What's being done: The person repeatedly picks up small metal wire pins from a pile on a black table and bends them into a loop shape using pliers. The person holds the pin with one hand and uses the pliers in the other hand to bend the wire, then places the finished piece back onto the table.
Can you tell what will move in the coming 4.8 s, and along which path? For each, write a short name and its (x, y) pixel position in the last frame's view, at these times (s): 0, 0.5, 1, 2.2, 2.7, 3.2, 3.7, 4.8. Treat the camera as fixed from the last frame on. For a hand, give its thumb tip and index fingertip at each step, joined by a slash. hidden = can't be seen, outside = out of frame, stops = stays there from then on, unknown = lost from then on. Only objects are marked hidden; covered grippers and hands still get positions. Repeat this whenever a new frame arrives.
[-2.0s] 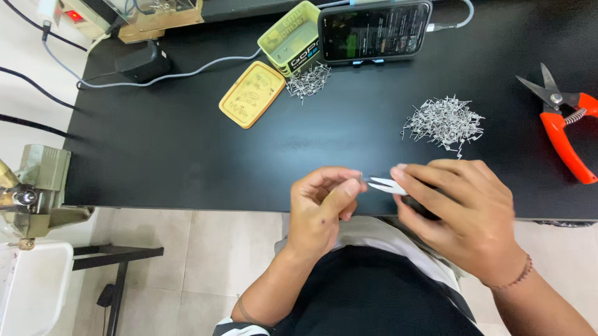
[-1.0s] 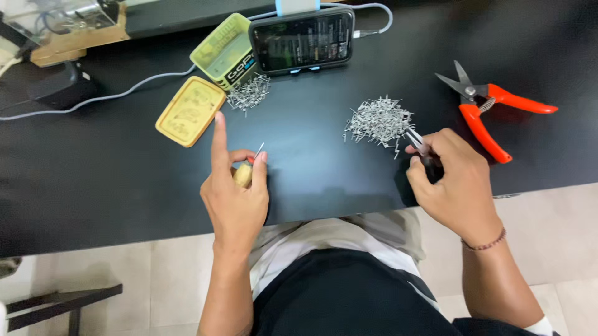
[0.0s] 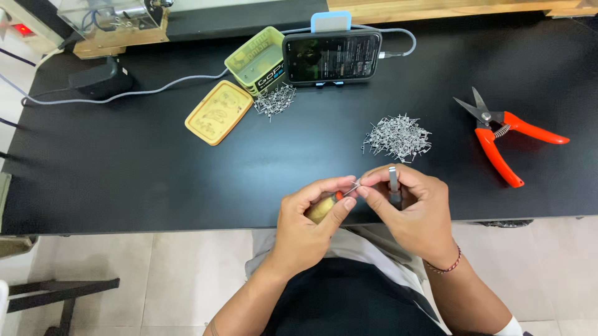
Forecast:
black-handled pliers: (395, 191) (364, 199) (358, 201) (362, 201) (365, 200) stops
wooden-handled awl: (324, 206) (289, 201) (291, 201) (295, 203) (300, 196) (300, 194) (298, 197) hidden
small metal wire pin: (359, 182) (315, 178) (320, 180) (318, 177) (323, 171) (320, 174) (324, 175) (331, 180)
left hand: (352, 199)/(353, 180) (310, 184)/(316, 179) (313, 183)/(323, 187) (322, 196)/(320, 179) (317, 179)/(317, 169) (314, 183)/(317, 174) (318, 185)/(318, 169) (324, 185)/(323, 181)
right hand: (359, 189)/(362, 186) (348, 204)/(337, 175) (342, 207)/(334, 178) (345, 203)/(338, 183) (352, 204)/(344, 185) (352, 207)/(344, 187) (351, 207)/(344, 186) (356, 205)/(345, 192)

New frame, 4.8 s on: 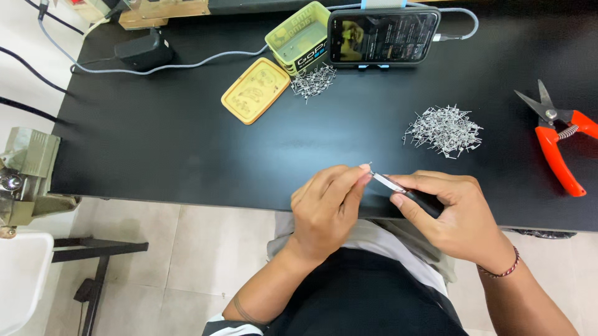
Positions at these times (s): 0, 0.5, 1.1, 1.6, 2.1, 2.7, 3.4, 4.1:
black-handled pliers: (409, 194) (412, 197) (435, 205) (436, 234) (505, 179) (481, 182) (424, 189) (412, 196)
wooden-handled awl: hidden (338, 194) hidden hidden (314, 168) (366, 205) (343, 194) hidden
small metal wire pin: (371, 169) (371, 174) (363, 182) (370, 219) hidden hidden hidden hidden
small metal wire pin: hidden hidden hidden hidden hidden (435, 173) (378, 177) (369, 171)
left hand: (364, 174)/(364, 169) (365, 184)/(368, 173) (355, 188)/(360, 183) (361, 220)/(362, 218) (334, 154)/(315, 116) (397, 202)/(404, 179) (373, 183)/(377, 174) (361, 176)/(369, 165)
right hand: (394, 198)/(384, 183) (394, 198)/(383, 183) (414, 209)/(407, 183) (408, 230)/(407, 204) (494, 172)/(494, 178) (444, 178)/(443, 180) (404, 197)/(402, 181) (391, 198)/(389, 172)

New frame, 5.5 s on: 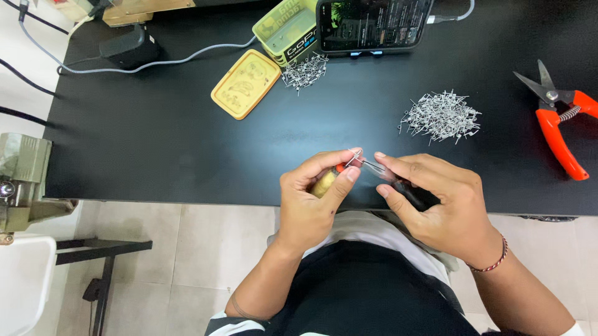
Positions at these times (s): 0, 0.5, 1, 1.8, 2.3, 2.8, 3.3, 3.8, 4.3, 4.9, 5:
black-handled pliers: (400, 184) (399, 180) (398, 181) (403, 181) (404, 185) (415, 183) (475, 151) (449, 159) (455, 163) (449, 168) (444, 169)
wooden-handled awl: (325, 183) (331, 172) (329, 193) (338, 178) (339, 192) (326, 179) (309, 151) (319, 160) (330, 170) (354, 194) (352, 191)
small metal wire pin: hidden hidden hidden hidden hidden hidden hidden hidden (429, 159) (401, 168) (399, 167)
left hand: (355, 173)/(355, 157) (348, 155)/(349, 147) (343, 164)/(354, 155) (358, 164)/(356, 157) (352, 170)/(360, 164) (355, 162)/(360, 158) (327, 138)/(297, 92) (340, 152)/(324, 118) (355, 163)/(347, 135) (394, 189)/(398, 168) (391, 189)/(393, 167)
right hand: (380, 187)/(377, 159) (384, 189)/(380, 161) (384, 188)/(380, 167) (389, 186)/(383, 164) (388, 190)/(379, 168) (400, 190)/(392, 166) (462, 147)/(474, 158) (435, 161)/(443, 162) (440, 165)/(446, 162) (400, 175)/(408, 171) (396, 179)/(404, 172)

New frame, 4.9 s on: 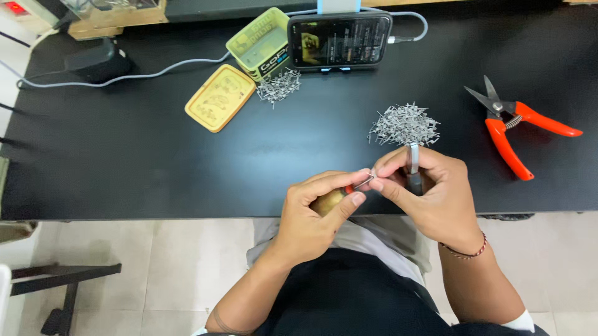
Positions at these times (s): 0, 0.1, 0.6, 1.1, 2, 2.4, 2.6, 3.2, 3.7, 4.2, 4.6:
black-handled pliers: (414, 174) (410, 175) (370, 185) (367, 189) (368, 188) (366, 187) (368, 187) (370, 185) (375, 188) stops
wooden-handled awl: (330, 201) (328, 198) (293, 189) (297, 190) (298, 189) (298, 188) (298, 188) (305, 176) (309, 196) (314, 200) hidden
small metal wire pin: (373, 175) (371, 174) (325, 163) (330, 166) (318, 162) (326, 161) (328, 161) (330, 154) (333, 165) (337, 169) (342, 162)
left hand: (366, 194)/(369, 175) (363, 195)/(365, 174) (318, 171)/(322, 165) (323, 173)/(328, 163) (309, 166)/(321, 160) (324, 180)/(324, 163) (327, 180)/(326, 163) (324, 161)/(319, 149) (323, 173)/(333, 168) (326, 177)/(335, 170) (334, 169)/(338, 164)
right hand: (372, 181)/(378, 177) (368, 185)/(375, 179) (356, 192)/(344, 159) (349, 192)/(343, 166) (351, 192)/(345, 167) (349, 190)/(345, 165) (350, 191)/(346, 167) (358, 193)/(353, 170) (360, 192)/(353, 173) (364, 195)/(354, 175) (366, 191)/(358, 172)

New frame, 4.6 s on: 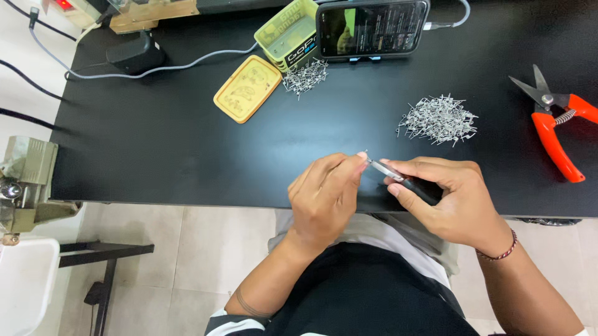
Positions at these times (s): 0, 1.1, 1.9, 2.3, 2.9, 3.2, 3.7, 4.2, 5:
black-handled pliers: (406, 181) (404, 185) (434, 192) (440, 152) (426, 149) (435, 171) (399, 180) stops
wooden-handled awl: hidden hidden (323, 186) (304, 150) (321, 179) (345, 194) (322, 182) (321, 184) (315, 174)
small metal wire pin: (367, 156) (364, 164) (354, 166) hidden hidden hidden hidden hidden hidden
small metal wire pin: hidden hidden hidden hidden hidden (389, 170) (352, 157) (355, 161) (349, 154)
left hand: (358, 162)/(363, 157) (355, 172)/(360, 163) (347, 171)/(353, 168) (320, 137)/(292, 91) (347, 170)/(353, 145) (380, 193)/(383, 172) (349, 165)/(351, 156) (349, 166)/(353, 157) (341, 154)/(339, 142)
right hand: (391, 186)/(384, 166) (388, 191)/(378, 169) (417, 197)/(411, 174) (430, 150)/(432, 150) (396, 149)/(395, 144) (389, 179)/(395, 172) (392, 188)/(382, 165) (382, 183)/(377, 166) (384, 187)/(378, 160)

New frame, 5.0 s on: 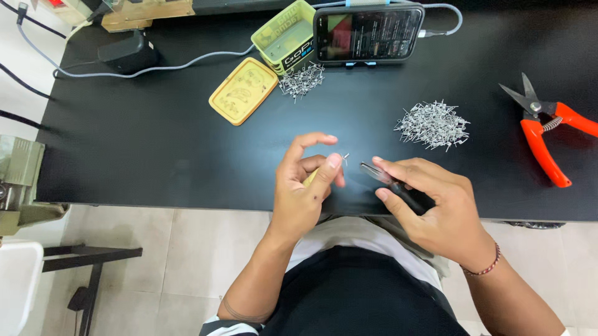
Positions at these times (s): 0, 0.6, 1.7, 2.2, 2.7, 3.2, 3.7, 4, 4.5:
black-handled pliers: (396, 187) (389, 183) (391, 182) (392, 184) (391, 182) (392, 186) (393, 187) (393, 185) (410, 183)
wooden-handled awl: (312, 177) (317, 179) (325, 173) (332, 175) (331, 186) (331, 197) (331, 198) (322, 183) (312, 181)
left hand: (338, 158)/(336, 145) (344, 170)/(347, 154) (347, 161)/(346, 149) (349, 164)/(351, 151) (354, 165)/(353, 156) (343, 169)/(351, 162) (342, 170)/(353, 166) (352, 164)/(353, 157) (338, 161)/(345, 156)
right hand: (380, 191)/(374, 164) (371, 185)/(368, 161) (383, 185)/(374, 171) (379, 187)/(372, 172) (379, 186)/(371, 170) (379, 189)/(373, 177) (378, 191)/(373, 177) (382, 187)/(373, 172) (396, 190)/(390, 164)

